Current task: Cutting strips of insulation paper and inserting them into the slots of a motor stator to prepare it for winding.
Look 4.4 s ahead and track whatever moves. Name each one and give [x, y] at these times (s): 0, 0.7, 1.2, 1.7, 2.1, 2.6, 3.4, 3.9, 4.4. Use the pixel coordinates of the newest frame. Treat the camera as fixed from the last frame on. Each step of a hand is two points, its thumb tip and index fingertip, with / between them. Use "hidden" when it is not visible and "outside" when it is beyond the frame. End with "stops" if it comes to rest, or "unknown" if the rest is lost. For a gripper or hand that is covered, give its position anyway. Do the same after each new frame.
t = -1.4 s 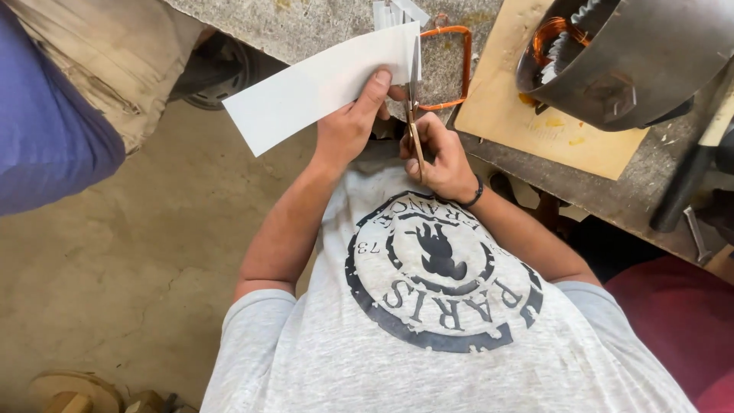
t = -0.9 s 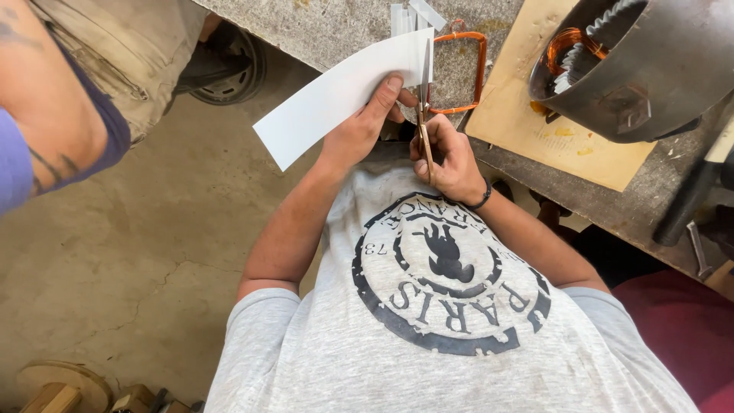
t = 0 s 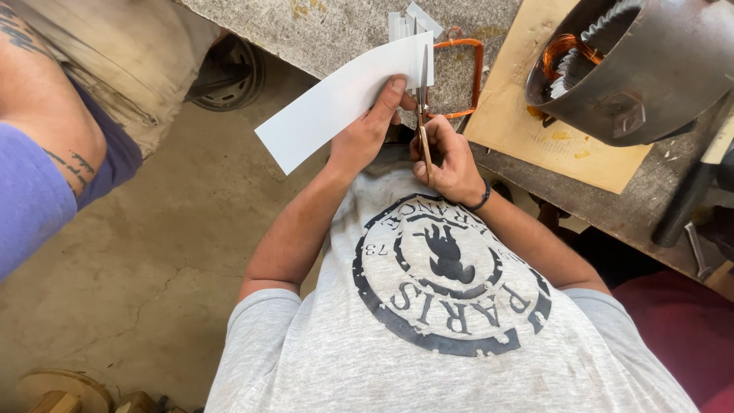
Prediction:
white insulation paper sheet: [342, 96] [341, 98] [342, 93] [311, 75] [295, 115] [287, 136] [291, 142] stops
metal scissors with copper-colored handles: [422, 115] [422, 114] [420, 111] [415, 111] [389, 125] [380, 143] [384, 145] [387, 139] [387, 139]
left hand: [399, 81]/[411, 105] [403, 84]/[415, 93] [405, 79]/[418, 100] [384, 66]/[391, 69] [369, 91]/[367, 112] [357, 109]/[358, 140] [359, 117]/[360, 148] [363, 118]/[373, 138] [361, 120]/[371, 142]
right hand: [413, 164]/[423, 145] [408, 163]/[420, 148] [406, 159]/[416, 146] [407, 161]/[418, 151] [393, 179]/[397, 155] [392, 192]/[392, 169] [392, 196]/[396, 173] [388, 187]/[400, 172] [389, 187]/[405, 170]

